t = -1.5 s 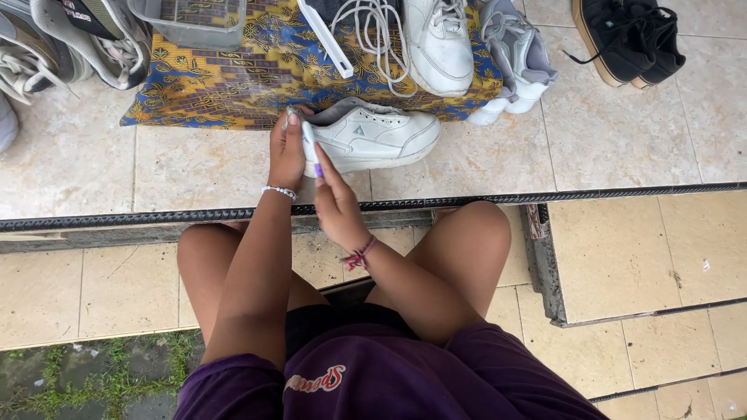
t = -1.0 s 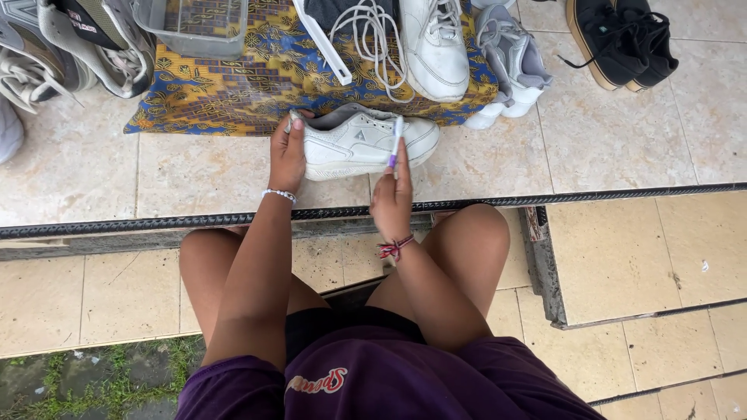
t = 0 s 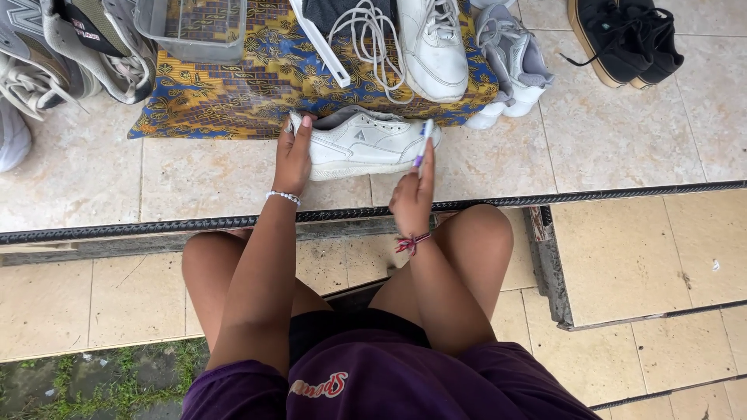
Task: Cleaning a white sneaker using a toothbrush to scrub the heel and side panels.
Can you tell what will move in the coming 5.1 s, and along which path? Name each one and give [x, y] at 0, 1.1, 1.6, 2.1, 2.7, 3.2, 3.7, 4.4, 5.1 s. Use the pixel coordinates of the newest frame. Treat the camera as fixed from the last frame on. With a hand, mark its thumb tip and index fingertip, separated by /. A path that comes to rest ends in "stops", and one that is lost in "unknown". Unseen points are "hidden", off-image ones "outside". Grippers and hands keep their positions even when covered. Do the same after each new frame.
white and purple toothbrush: [419, 159] [432, 159] [429, 165] [412, 169] [370, 176] [359, 180] [363, 170] [355, 179] [422, 154]
left hand: [307, 118]/[317, 121] [326, 124]/[320, 119] [325, 122]/[320, 120] [324, 122]/[320, 119] [324, 120]/[320, 118] [322, 119]/[320, 117] [320, 120]/[321, 119] [313, 118]/[321, 121] [313, 121]/[321, 122]
right hand: [412, 173]/[429, 141] [425, 170]/[447, 145] [423, 174]/[443, 151] [406, 180]/[424, 156] [367, 188]/[378, 156] [358, 193]/[369, 162] [359, 184]/[371, 151] [354, 195]/[362, 162] [416, 164]/[437, 142]

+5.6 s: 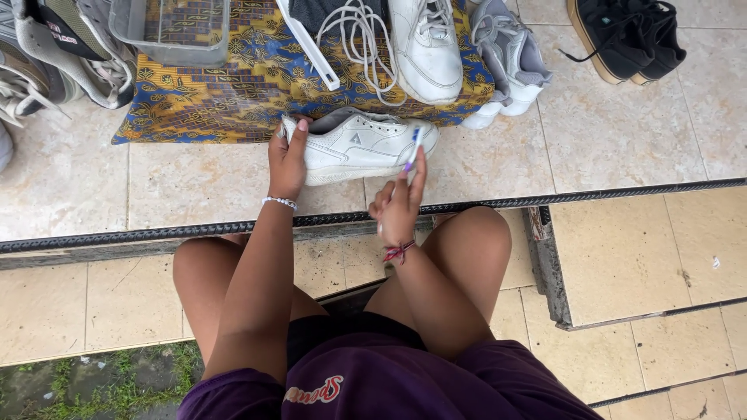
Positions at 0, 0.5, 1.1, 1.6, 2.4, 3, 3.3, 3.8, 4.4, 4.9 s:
white and purple toothbrush: [409, 165] [382, 175] [388, 166] [398, 169] [327, 191] [320, 198] [369, 179] [371, 178] [348, 184] [321, 192]
right hand: [406, 172]/[423, 147] [380, 186]/[394, 158] [382, 180]/[399, 152] [391, 182]/[409, 153] [330, 203]/[329, 169] [322, 210]/[319, 178] [364, 191]/[379, 160] [369, 188]/[384, 160] [348, 200]/[356, 165] [321, 204]/[321, 171]

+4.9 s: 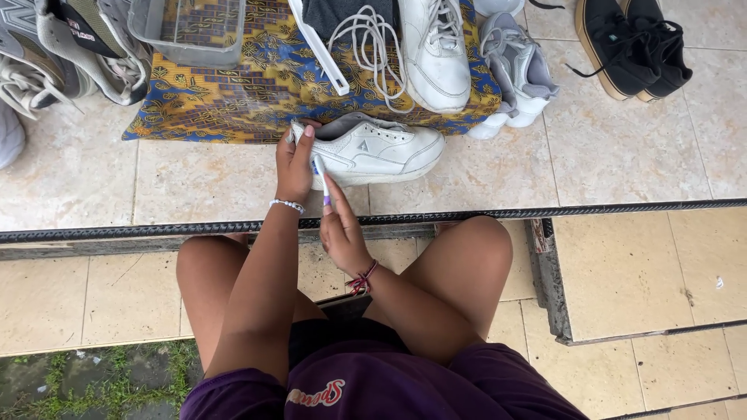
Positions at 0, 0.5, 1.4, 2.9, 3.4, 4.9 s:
white and purple toothbrush: [326, 196] [339, 191] [410, 176] [403, 177] [371, 184] [344, 183]
right hand: [326, 208]/[327, 175] [340, 206]/[340, 171] [403, 186]/[423, 162] [399, 184]/[417, 162] [366, 191]/[382, 159] [345, 198]/[350, 164]

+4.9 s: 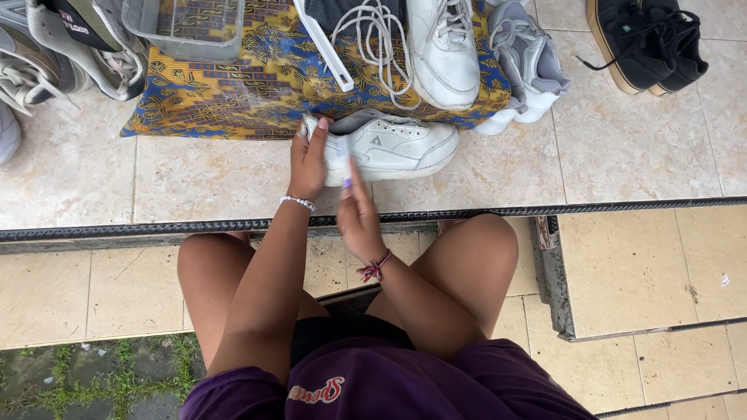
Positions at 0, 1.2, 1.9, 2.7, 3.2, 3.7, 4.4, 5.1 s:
white and purple toothbrush: [347, 180] [346, 177] [352, 169] [334, 173] [328, 171] [332, 171] [323, 176] [333, 164]
left hand: [322, 123]/[332, 125] [320, 120]/[332, 122] [325, 122]/[337, 122] [319, 115]/[334, 120] [313, 115]/[334, 118] [310, 123]/[333, 117] [306, 124]/[332, 118] [307, 118]/[334, 119]
right hand: [348, 195]/[353, 161] [348, 191]/[351, 156] [351, 184]/[355, 147] [338, 187]/[337, 151] [333, 185]/[330, 150] [337, 186]/[334, 151] [330, 192]/[322, 159] [342, 176]/[335, 143]

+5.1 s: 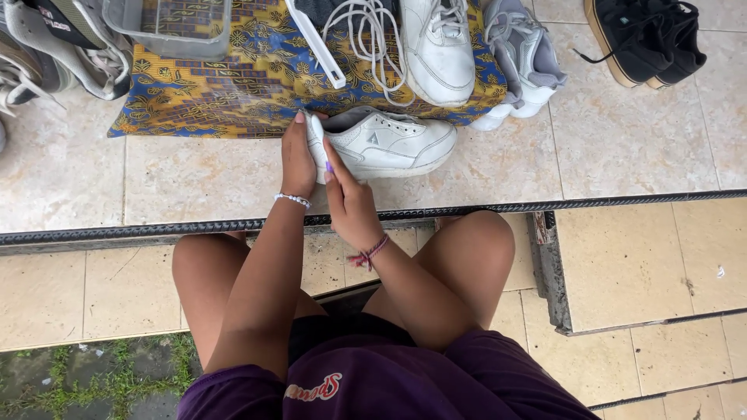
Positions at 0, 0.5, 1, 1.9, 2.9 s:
white and purple toothbrush: [327, 165] [340, 174] [370, 172] [353, 179] [342, 188]
left hand: [300, 118]/[327, 119] [315, 120]/[329, 124] [303, 116]/[319, 121] [337, 128]/[324, 123] [325, 119]/[326, 123]
right hand: [336, 177]/[329, 143] [344, 188]/[342, 156] [369, 188]/[379, 156] [351, 191]/[357, 154] [344, 200]/[347, 164]

